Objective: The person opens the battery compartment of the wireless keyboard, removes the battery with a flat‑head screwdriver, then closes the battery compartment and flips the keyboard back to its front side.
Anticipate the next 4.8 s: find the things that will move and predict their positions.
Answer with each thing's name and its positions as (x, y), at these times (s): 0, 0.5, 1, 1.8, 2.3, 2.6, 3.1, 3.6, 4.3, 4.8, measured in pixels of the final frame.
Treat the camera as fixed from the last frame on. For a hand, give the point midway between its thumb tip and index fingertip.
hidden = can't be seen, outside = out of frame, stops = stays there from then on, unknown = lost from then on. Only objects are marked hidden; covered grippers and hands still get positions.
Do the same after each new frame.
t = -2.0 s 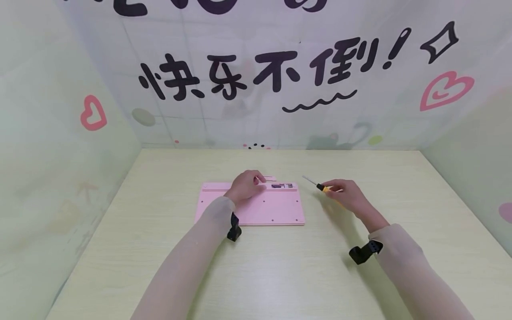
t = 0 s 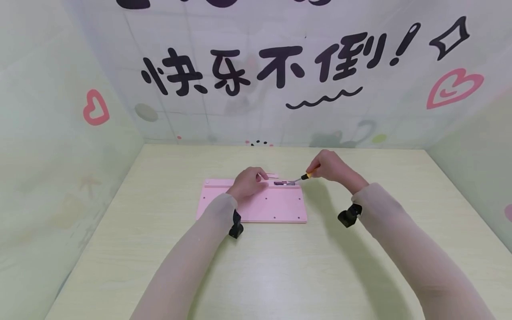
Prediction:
orange-handled screwdriver: (307, 176) (300, 171) (300, 173) (304, 173) (296, 171) (299, 172) (306, 175) (301, 172) (310, 181) (310, 185)
right hand: (312, 174) (307, 167) (303, 172) (307, 171) (300, 161) (306, 167) (310, 172) (305, 169) (314, 181) (315, 187)

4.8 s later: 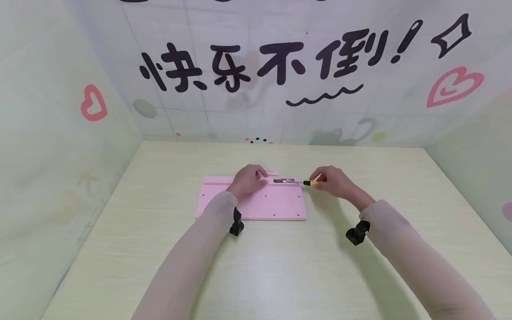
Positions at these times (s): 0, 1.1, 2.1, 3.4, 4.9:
orange-handled screwdriver: (310, 183) (314, 194) (330, 197) (338, 200) (339, 200)
left hand: (268, 180) (281, 181) (283, 183) stops
right hand: (315, 185) (318, 197) (331, 201) (339, 205) (311, 196)

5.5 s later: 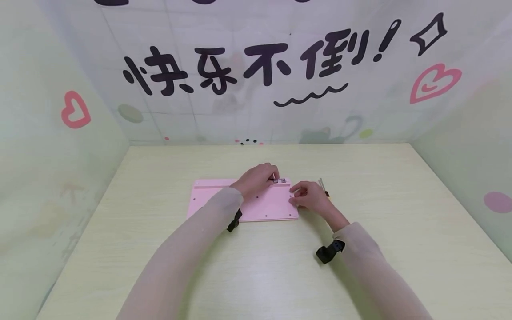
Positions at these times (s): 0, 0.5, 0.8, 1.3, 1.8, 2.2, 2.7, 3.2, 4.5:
small black battery: (273, 180) (273, 180) (273, 178) (264, 173) (251, 170) (239, 170) (234, 171) (236, 173) hidden
left hand: (277, 181) (279, 180) (279, 178) (271, 176) (257, 173) (245, 173) (240, 172) (240, 174) (243, 170)

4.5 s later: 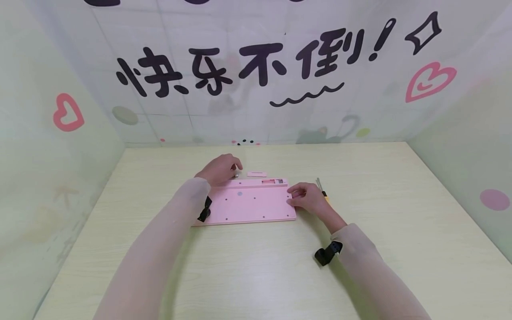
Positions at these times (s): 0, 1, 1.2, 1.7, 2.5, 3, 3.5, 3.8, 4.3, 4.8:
left hand: (239, 171) (244, 182) (243, 184) stops
right hand: (289, 197) (289, 198) (289, 198) (289, 198) (289, 188) (281, 173) (271, 170) (267, 170) (261, 173) (260, 174)

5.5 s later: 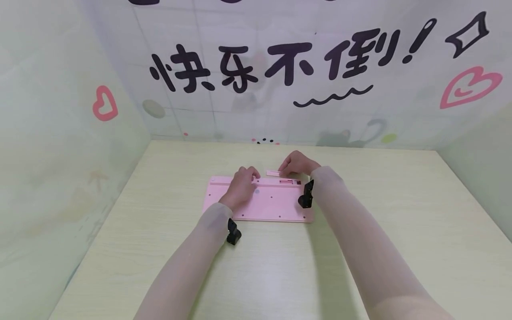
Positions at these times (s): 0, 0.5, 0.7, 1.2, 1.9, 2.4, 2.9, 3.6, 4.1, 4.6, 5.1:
pink battery cover: (275, 173) (274, 171) (276, 171) (287, 177) (288, 181) stops
right hand: (281, 173) (281, 171) (284, 171) (296, 177) (296, 180) (296, 181) (290, 179) stops

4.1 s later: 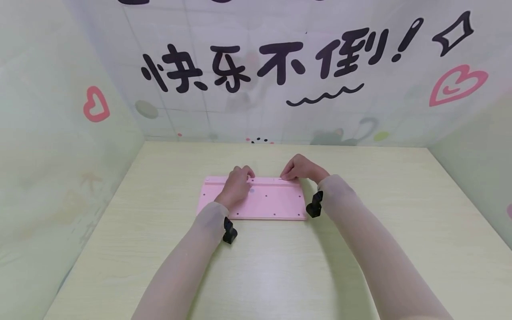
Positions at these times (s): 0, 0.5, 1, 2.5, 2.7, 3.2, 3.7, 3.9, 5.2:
left hand: (253, 181) (253, 181) (253, 181) (224, 194) (217, 197) (210, 197) (208, 197) (208, 197) (205, 191)
right hand: (284, 178) (284, 178) (284, 178) (305, 200) (304, 200) (300, 199) (300, 197) (301, 196) (307, 190)

